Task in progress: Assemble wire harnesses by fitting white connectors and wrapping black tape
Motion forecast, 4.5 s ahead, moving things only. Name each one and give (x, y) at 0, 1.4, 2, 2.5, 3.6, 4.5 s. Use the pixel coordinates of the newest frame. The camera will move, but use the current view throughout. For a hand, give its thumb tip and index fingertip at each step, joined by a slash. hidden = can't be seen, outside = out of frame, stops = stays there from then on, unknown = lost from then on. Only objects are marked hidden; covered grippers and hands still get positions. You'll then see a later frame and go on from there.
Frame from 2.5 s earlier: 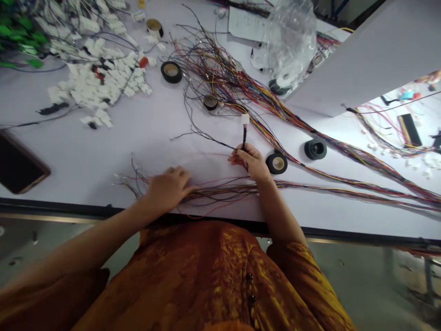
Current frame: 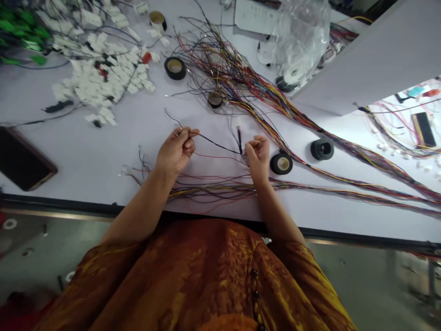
multicolored wire harness: (241, 188) (241, 184) (215, 183) (217, 175) (210, 171) (211, 171)
left hand: (191, 128)/(188, 132) (183, 130)/(180, 131) (172, 130)/(169, 126) (114, 124)/(121, 123) (72, 59)/(85, 60) (87, 61)/(90, 61)
right hand: (247, 143)/(252, 140) (295, 107)/(284, 116) (189, 140)/(189, 142) (196, 118)/(200, 121) (189, 129)/(193, 132) (190, 131)/(193, 134)

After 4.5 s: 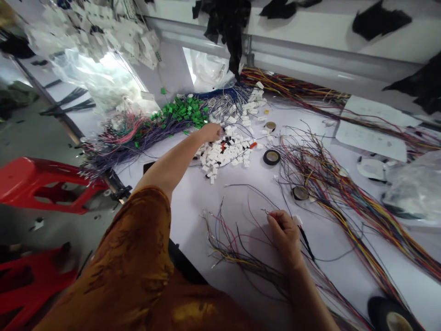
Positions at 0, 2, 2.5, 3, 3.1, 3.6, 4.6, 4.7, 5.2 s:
multicolored wire harness: (279, 278) (277, 288) (287, 287) (290, 290) (289, 287) (288, 286) (284, 283) stops
left hand: (217, 139)/(218, 139) (266, 214)/(266, 218) (259, 211)/(258, 207) (256, 212)/(256, 205) (257, 213)/(256, 207) (256, 214)/(256, 208) (260, 218)/(256, 212) (259, 218)/(258, 211) (257, 212)/(256, 211)

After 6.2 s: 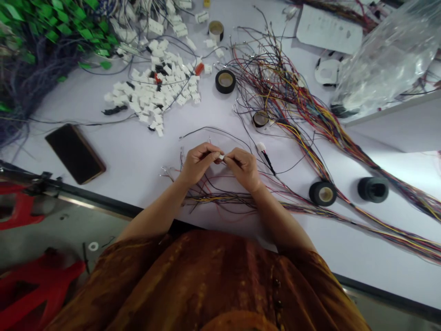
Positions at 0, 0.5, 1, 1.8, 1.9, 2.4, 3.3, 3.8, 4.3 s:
multicolored wire harness: (249, 200) (252, 204) (255, 207) (261, 206) (259, 207) (263, 203) (262, 208) (257, 205) (257, 204)
small white connector: (221, 157) (219, 143) (238, 122) stops
left hand: (219, 154)/(221, 153) (212, 147)/(208, 143) (196, 167)/(201, 167) (185, 216)/(183, 218) (177, 212)/(175, 214) (214, 227)/(218, 218) (170, 203)/(172, 195) (193, 201)/(198, 196) (199, 189)/(204, 187)
right hand: (224, 158)/(224, 165) (250, 161)/(246, 164) (282, 184)/(277, 180) (279, 222)/(277, 214) (278, 222)/(276, 215) (277, 224)/(276, 216) (279, 228)/(278, 225) (277, 229)/(278, 232) (276, 230)/(278, 235)

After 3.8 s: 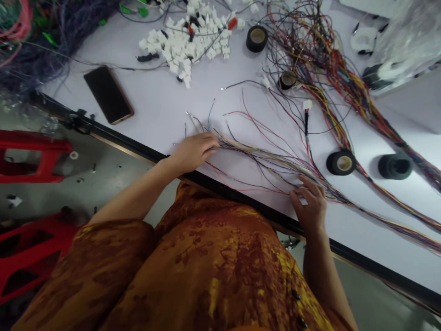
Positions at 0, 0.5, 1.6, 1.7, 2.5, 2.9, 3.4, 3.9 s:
multicolored wire harness: (276, 162) (276, 162) (277, 159) (279, 158) (298, 174) (297, 173) (296, 171) (297, 175)
left hand: (214, 149)/(218, 149) (220, 141)/(224, 143) (228, 136)/(227, 137) (228, 136)/(228, 138) (269, 149)/(266, 151) (275, 147)/(277, 148) (273, 151)/(277, 146) (266, 160)/(258, 157)
right hand: (291, 192)/(291, 196) (290, 192)/(291, 198) (272, 154)/(267, 154) (248, 138)/(248, 139) (260, 139)/(263, 140) (326, 175)/(323, 176) (337, 172)/(332, 175) (432, 159)/(393, 174)

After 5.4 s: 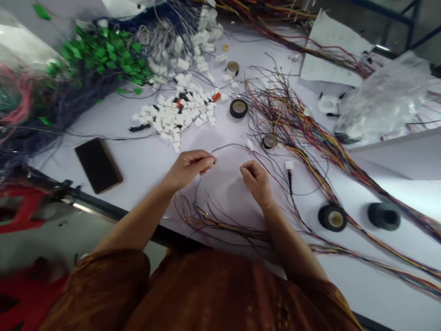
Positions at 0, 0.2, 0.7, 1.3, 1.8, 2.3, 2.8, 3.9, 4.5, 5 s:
small black connector: (214, 161) (228, 166) (228, 168) (228, 169) (228, 168) (229, 169) (233, 171) (233, 173) (240, 152) (237, 158)
left hand: (210, 159)/(212, 162) (230, 168)/(235, 166) (228, 172)/(233, 167) (229, 169)/(230, 168) (228, 168)/(231, 166) (230, 169)/(232, 167) (233, 174)/(234, 173) (235, 174)/(232, 175) (226, 181)/(228, 177) (204, 200)/(208, 199)
right hand: (242, 168)/(243, 172) (241, 171)/(242, 175) (238, 174)/(239, 180) (239, 173)/(240, 179) (239, 175)/(241, 181) (238, 176)/(240, 181) (238, 176)/(240, 180) (237, 176)/(239, 180) (277, 178)/(276, 173) (294, 254)/(292, 249)

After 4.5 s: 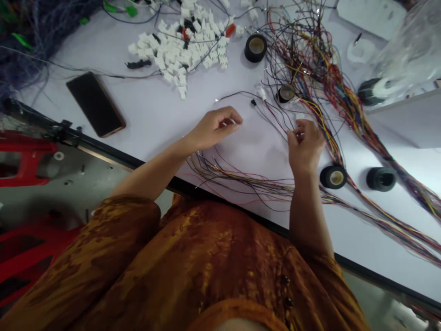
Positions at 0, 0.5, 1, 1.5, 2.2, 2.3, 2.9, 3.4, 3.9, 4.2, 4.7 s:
multicolored wire harness: (269, 187) (271, 189) (273, 189) (271, 185) (277, 188) (278, 188) (293, 198) (304, 201) (287, 198) (271, 196) (263, 190)
left hand: (238, 128)/(240, 125) (212, 151)/(215, 152) (215, 166)/(214, 167) (214, 159)/(217, 159) (225, 170)/(220, 167) (225, 168)/(221, 167) (217, 168)/(213, 168) (294, 185)/(310, 172) (255, 192)/(257, 190) (226, 183)/(223, 176) (154, 60)/(154, 47)
right hand: (290, 132)/(290, 128) (293, 204)/(291, 202) (256, 189)/(251, 187) (231, 171)/(228, 173) (240, 174)/(237, 171) (240, 174)/(235, 168) (376, 177)/(364, 183) outside (265, 132)/(255, 141) (244, 124)/(237, 130) (247, 129)/(241, 129)

